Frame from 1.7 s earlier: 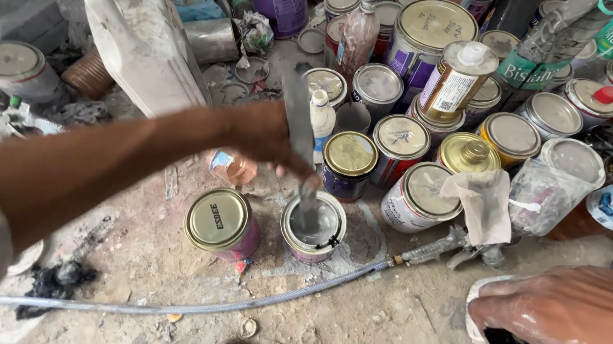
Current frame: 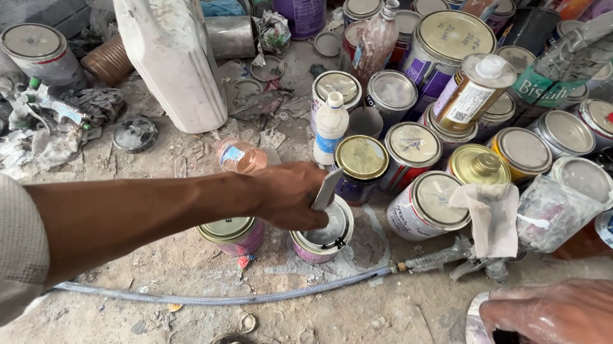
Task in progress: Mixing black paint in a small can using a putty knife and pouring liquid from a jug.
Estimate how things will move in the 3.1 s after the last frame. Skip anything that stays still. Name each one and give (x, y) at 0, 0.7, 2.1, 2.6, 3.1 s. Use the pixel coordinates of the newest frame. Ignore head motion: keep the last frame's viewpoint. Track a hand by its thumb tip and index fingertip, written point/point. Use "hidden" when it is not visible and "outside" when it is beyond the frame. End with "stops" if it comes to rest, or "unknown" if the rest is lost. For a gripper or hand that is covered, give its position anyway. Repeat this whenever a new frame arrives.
left hand: (322, 215)/(304, 210) (336, 201)/(315, 203) (328, 202)/(309, 207) (327, 205)/(306, 212) (332, 210)/(311, 213)
right hand: (549, 340)/(529, 327) outside/(484, 341) outside/(480, 330) outside/(479, 333) outside/(483, 332)

